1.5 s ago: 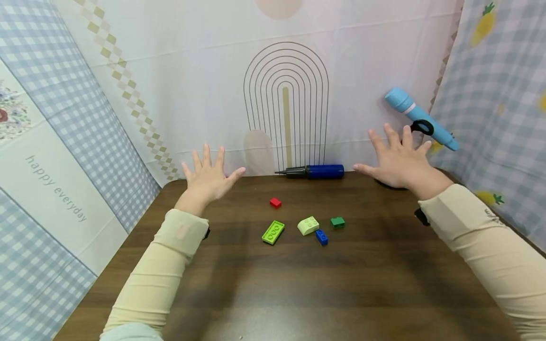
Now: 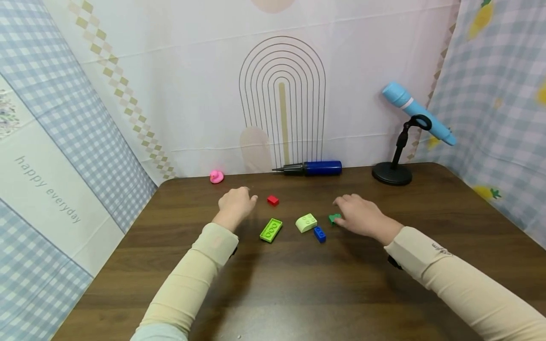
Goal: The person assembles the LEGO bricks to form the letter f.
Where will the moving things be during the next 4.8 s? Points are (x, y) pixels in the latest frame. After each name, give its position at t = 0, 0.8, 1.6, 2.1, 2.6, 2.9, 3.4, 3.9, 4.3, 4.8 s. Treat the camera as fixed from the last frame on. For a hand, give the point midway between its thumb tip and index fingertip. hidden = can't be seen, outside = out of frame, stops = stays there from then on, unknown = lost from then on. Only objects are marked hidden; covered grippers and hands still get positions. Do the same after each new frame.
red brick: (273, 200) (273, 200) (276, 205) (279, 208) (295, 222) (304, 230) (311, 231) stops
blue brick: (320, 234) (319, 234) (315, 241) (314, 241) (313, 240) (313, 239) (312, 244) stops
left hand: (255, 193) (273, 200) (273, 210) (283, 215) (300, 226) (307, 233) (314, 234) (316, 233) (317, 235) (315, 238)
right hand: (336, 213) (322, 234) (317, 241) (316, 241) (315, 241) (315, 240) (314, 241) (317, 238) (317, 240) (315, 235)

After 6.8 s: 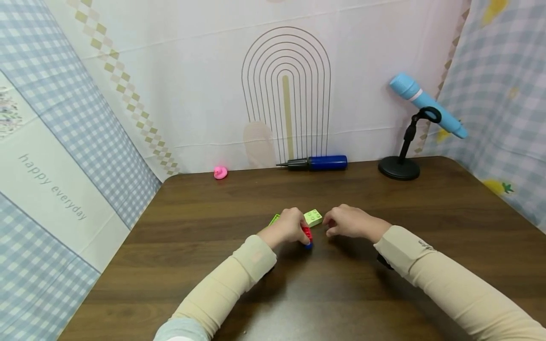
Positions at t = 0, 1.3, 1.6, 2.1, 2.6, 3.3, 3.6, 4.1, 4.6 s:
red brick: (307, 233) (295, 231) (292, 233) (277, 240) (277, 241) (278, 240) (282, 238) (284, 238) (287, 236)
blue brick: (310, 245) (297, 243) (293, 246) (279, 253) (278, 253) (280, 252) (284, 251) (286, 250) (289, 249)
lime green flat plate: (275, 220) (275, 220) (275, 220) (275, 220) (278, 226) (290, 231) (311, 240) (314, 242) (307, 234)
pale green curved brick: (313, 218) (313, 218) (308, 220) (302, 222) (306, 218) stops
left hand: (310, 238) (298, 235) (295, 238) (281, 245) (280, 245) (281, 245) (285, 243) (288, 242) (291, 240)
right hand: (327, 230) (324, 225) (315, 221) (301, 221) (281, 225) (297, 230) (316, 232) (324, 246) (314, 235)

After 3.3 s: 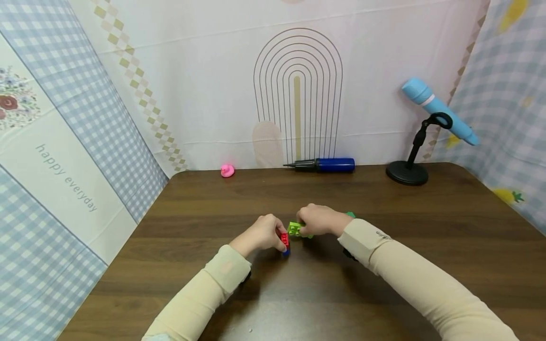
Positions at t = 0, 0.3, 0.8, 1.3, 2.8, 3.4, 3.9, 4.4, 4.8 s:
red brick: (285, 240) (289, 238) (291, 238) (294, 236) (297, 243) stops
blue brick: (287, 252) (291, 251) (293, 250) stops
lime green flat plate: (299, 230) (320, 240) (323, 243) (316, 234) (298, 232) stops
left hand: (288, 245) (292, 243) (295, 242) (298, 241) stops
right hand: (305, 231) (323, 233) (331, 247) (321, 236) (301, 237) stops

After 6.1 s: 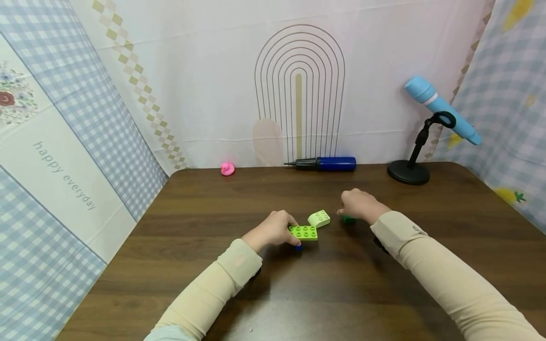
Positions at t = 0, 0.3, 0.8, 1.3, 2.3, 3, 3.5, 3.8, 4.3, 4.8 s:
dark green brick: (348, 220) (348, 222) (342, 210) (320, 215) (299, 224) (297, 227) stops
right hand: (343, 214) (347, 219) (345, 216) (321, 218) (300, 227) (299, 230) (300, 232) (300, 232) (313, 213) (323, 221)

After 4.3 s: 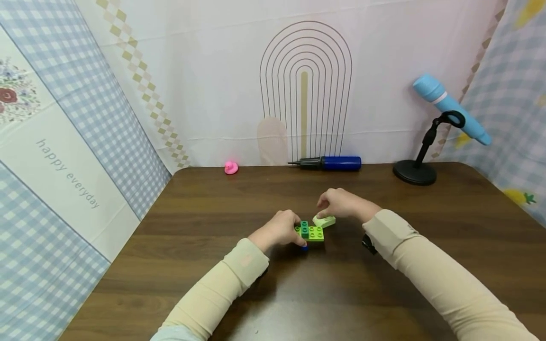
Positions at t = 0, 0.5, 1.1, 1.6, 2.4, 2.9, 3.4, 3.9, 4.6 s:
pale green curved brick: (324, 221) (329, 225) (342, 229) (341, 222) (316, 218) (312, 220) stops
left hand: (305, 240) (305, 239) (306, 238) (308, 237) (308, 239) (308, 239) (310, 230) stops
right hand: (318, 213) (328, 222) (338, 221) (341, 222) (315, 221) (310, 224) stops

